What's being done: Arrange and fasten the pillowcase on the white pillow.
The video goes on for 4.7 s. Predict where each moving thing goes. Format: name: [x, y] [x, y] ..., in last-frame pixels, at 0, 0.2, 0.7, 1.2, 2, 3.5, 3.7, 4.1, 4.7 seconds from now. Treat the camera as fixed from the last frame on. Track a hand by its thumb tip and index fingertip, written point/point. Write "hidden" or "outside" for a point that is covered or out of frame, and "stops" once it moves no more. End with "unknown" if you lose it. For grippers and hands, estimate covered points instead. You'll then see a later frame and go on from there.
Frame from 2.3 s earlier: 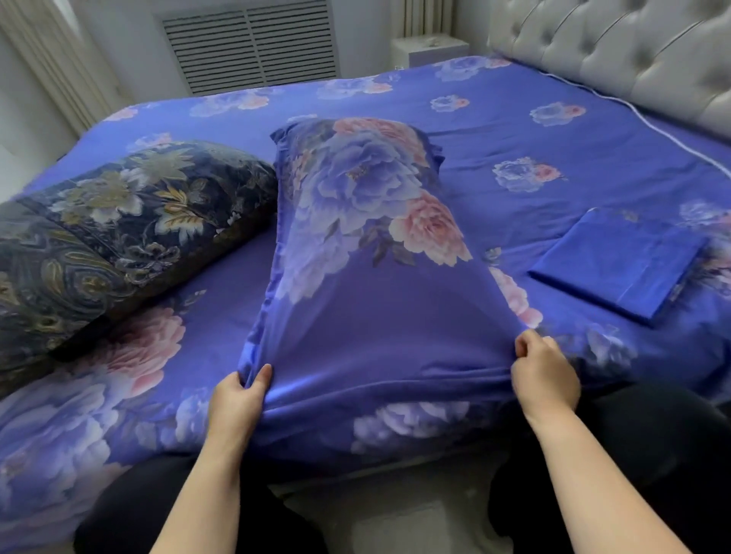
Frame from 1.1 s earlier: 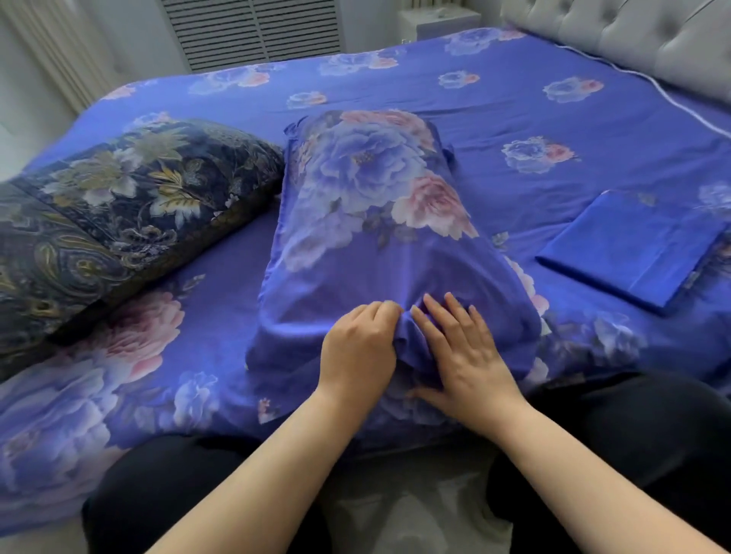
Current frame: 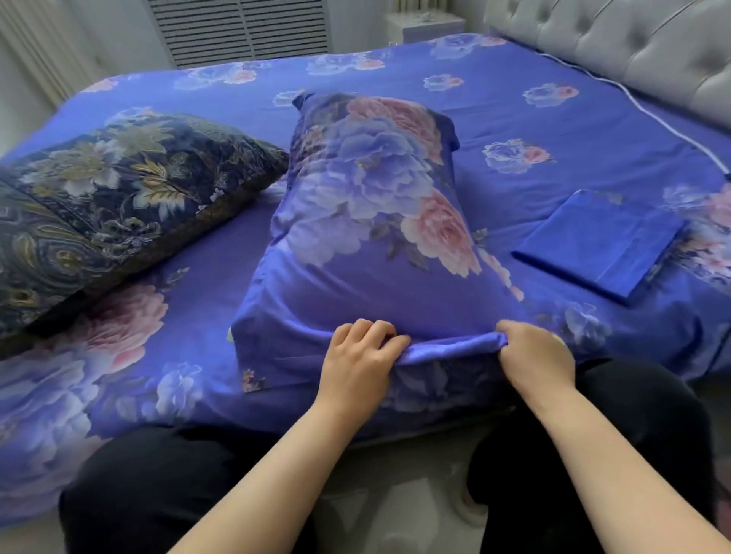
purple floral pillowcase: [371, 228] [376, 222] [362, 234] [361, 241] [398, 220] [289, 168] [328, 181] [345, 190] [349, 205]
white pillow: hidden hidden hidden hidden hidden [311, 270] [359, 296] [357, 299] [379, 321]
left hand: [383, 355]/[402, 338] [340, 346]/[356, 315] [220, 369]/[235, 376] [316, 289]/[329, 264] [353, 271]/[317, 253] [267, 328]/[230, 275] [303, 362]/[277, 306] [315, 253]/[293, 210] [327, 271]/[336, 273]
right hand: [512, 339]/[501, 340] [513, 352]/[498, 351] [487, 363]/[476, 367] [435, 254]/[438, 256] [447, 208]/[440, 196] [397, 252]/[404, 244] [445, 279]/[451, 264] [396, 284]/[386, 258] [383, 242]/[389, 218]

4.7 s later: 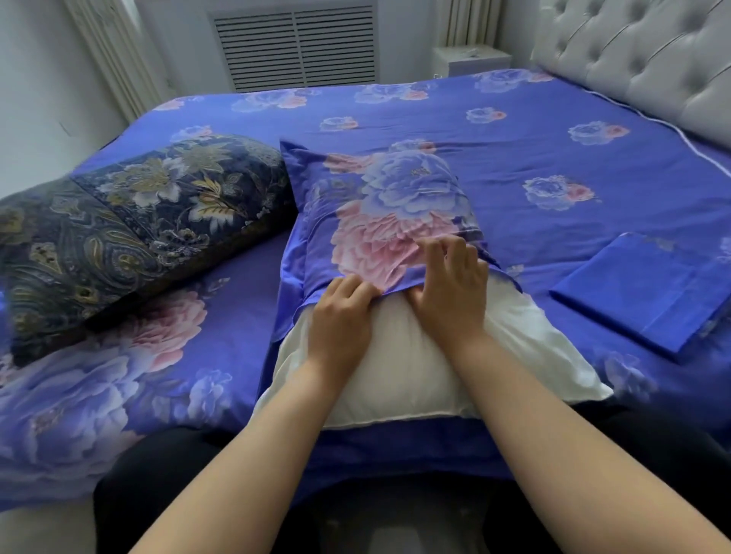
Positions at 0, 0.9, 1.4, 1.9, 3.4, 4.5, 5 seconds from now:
purple floral pillowcase: [388, 234] [399, 242] [389, 255] [395, 257] [404, 215] [409, 257] [407, 265]
white pillow: [411, 354] [401, 364] [401, 364] [433, 370] [391, 284] [462, 335] [479, 334]
left hand: [362, 297]/[370, 299] [292, 319]/[287, 326] [288, 333]/[279, 352] [313, 375]/[299, 407] [347, 327]/[333, 309] [349, 317]/[340, 321] [353, 341]/[337, 348]
right hand: [418, 272]/[426, 249] [524, 292]/[513, 265] [436, 294]/[430, 294] [352, 409]/[354, 341] [387, 250]/[386, 247] [380, 331]/[393, 324] [377, 350]/[356, 331]

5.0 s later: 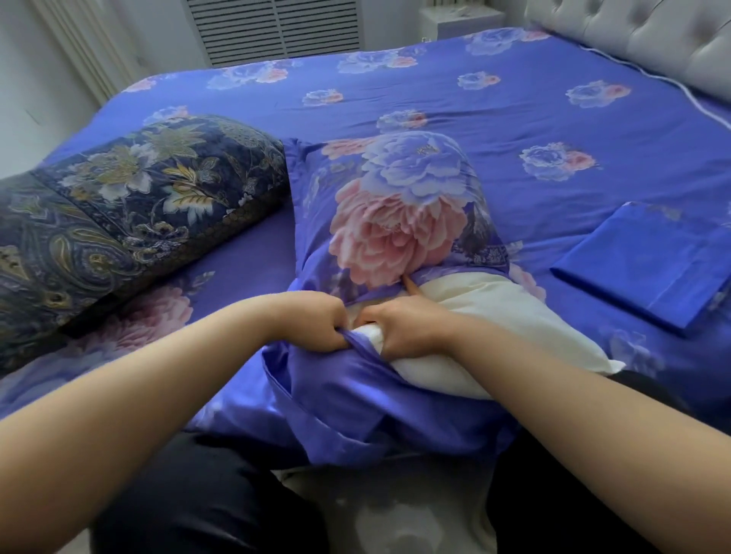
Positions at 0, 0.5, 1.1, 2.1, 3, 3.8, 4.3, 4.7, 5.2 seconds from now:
purple floral pillowcase: [400, 251] [390, 253] [387, 235] [373, 246] [384, 283] [386, 286] [376, 273] [355, 263] [361, 266]
white pillow: [480, 326] [480, 336] [417, 340] [424, 268] hidden hidden hidden hidden hidden
left hand: [345, 335]/[329, 344] [353, 326]/[343, 316] [352, 335]/[369, 265] [398, 281]/[386, 249] [345, 291]/[349, 288] [297, 294]/[281, 299] [256, 263]/[261, 280] [324, 282]/[312, 247] [381, 315]/[372, 329]
right hand: [371, 343]/[349, 323] [377, 350]/[380, 364] [442, 326]/[490, 289] [463, 326]/[454, 315] [437, 294]/[473, 307] [460, 290]/[496, 294] [455, 281]/[462, 264] [447, 292]/[485, 270] [473, 330]/[484, 306]

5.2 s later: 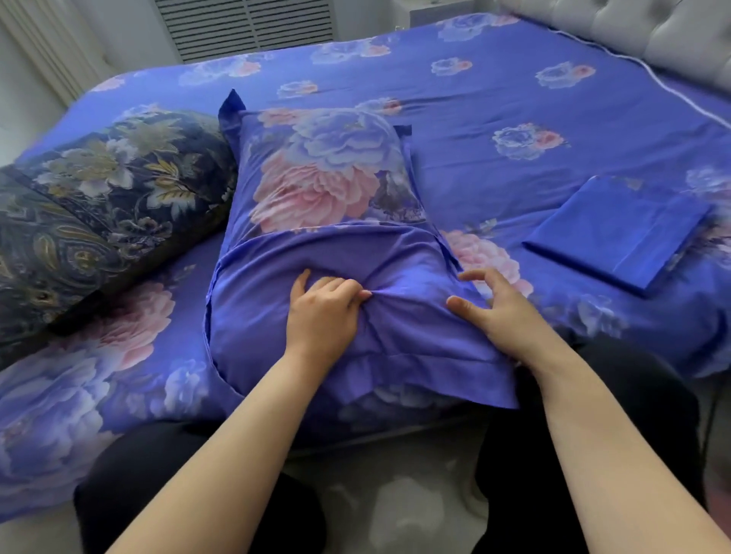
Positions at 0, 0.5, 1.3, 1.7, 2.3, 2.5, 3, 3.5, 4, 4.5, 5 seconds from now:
purple floral pillowcase: [337, 246] [334, 242] [332, 244] [335, 247] [334, 246] [334, 245] [342, 250] [338, 257] [360, 250] [354, 249] [338, 249]
left hand: [359, 292]/[352, 306] [445, 298]/[425, 285] [400, 270]/[397, 295] [419, 289]/[407, 310] [411, 272]/[401, 283] [406, 272]/[380, 230] [336, 212]/[342, 210] [358, 227]/[348, 228] [344, 246]/[314, 261] [296, 351]/[261, 335] [251, 345]/[252, 358]
right hand: [446, 300]/[456, 277] [478, 283]/[489, 292] [432, 301]/[444, 295] [444, 288]/[449, 299] [434, 345]/[435, 320] [450, 357]/[438, 335] [455, 351]/[444, 320] [435, 294]/[450, 314] [480, 279]/[479, 275] [316, 364]/[330, 351] [253, 322]/[282, 320]

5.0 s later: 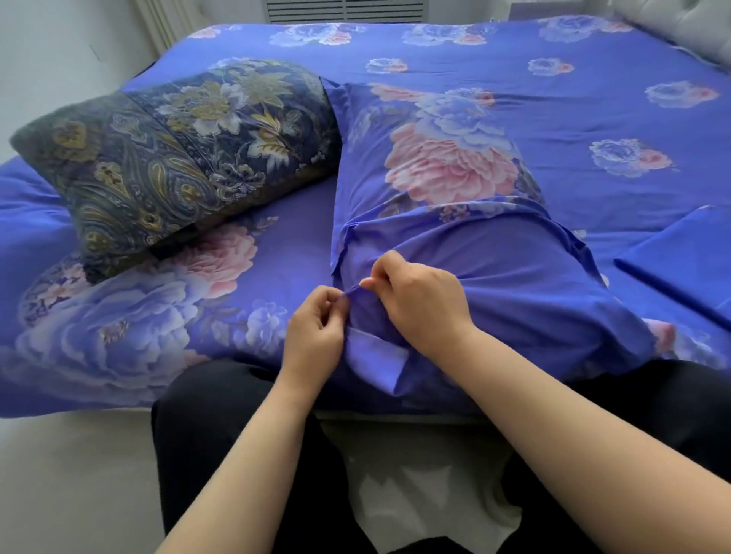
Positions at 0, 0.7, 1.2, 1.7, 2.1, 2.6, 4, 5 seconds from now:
purple floral pillowcase: [457, 223] [458, 220] [458, 227] [444, 223] [440, 225] [443, 235] [444, 226] [437, 215]
left hand: [345, 299]/[348, 312] [403, 289]/[383, 281] [351, 326]/[365, 318] [342, 355]/[358, 328] [340, 374]/[328, 366] [398, 237]/[412, 226] [353, 217]/[351, 216] [409, 186]/[386, 185]
right hand: [363, 277]/[386, 281] [381, 252]/[392, 250] [366, 261]/[382, 245] [365, 237]/[387, 207] [400, 206]/[425, 180] [449, 234]/[441, 234] [559, 196]/[552, 200] [494, 185]/[494, 183]

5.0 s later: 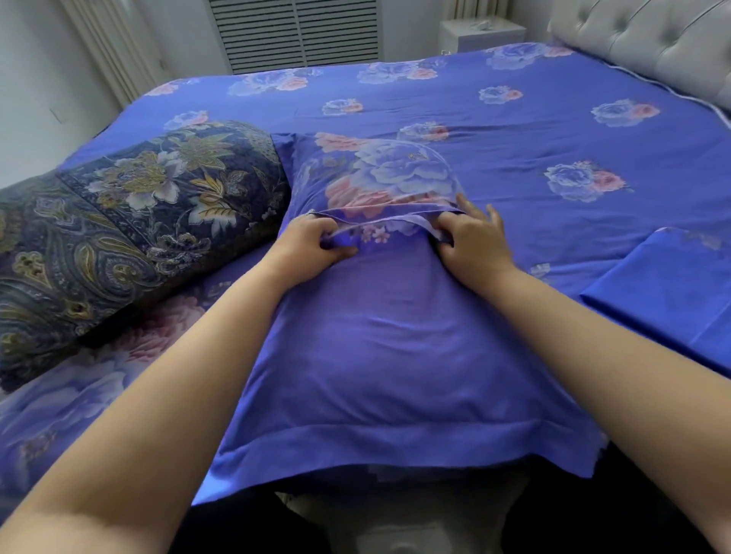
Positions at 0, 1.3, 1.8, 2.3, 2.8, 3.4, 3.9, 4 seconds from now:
left hand: [353, 249]/[330, 249] [278, 265]/[280, 268] [279, 256]/[281, 264] [291, 197]/[288, 201] [287, 220]/[282, 226] [333, 245]/[322, 237] [331, 235]/[331, 209] [324, 232]/[329, 225]
right hand: [443, 237]/[444, 234] [494, 263]/[487, 271] [435, 257]/[445, 252] [296, 296]/[291, 270] [316, 254]/[331, 220] [423, 242]/[440, 241] [404, 240]/[402, 239] [422, 231]/[418, 211]

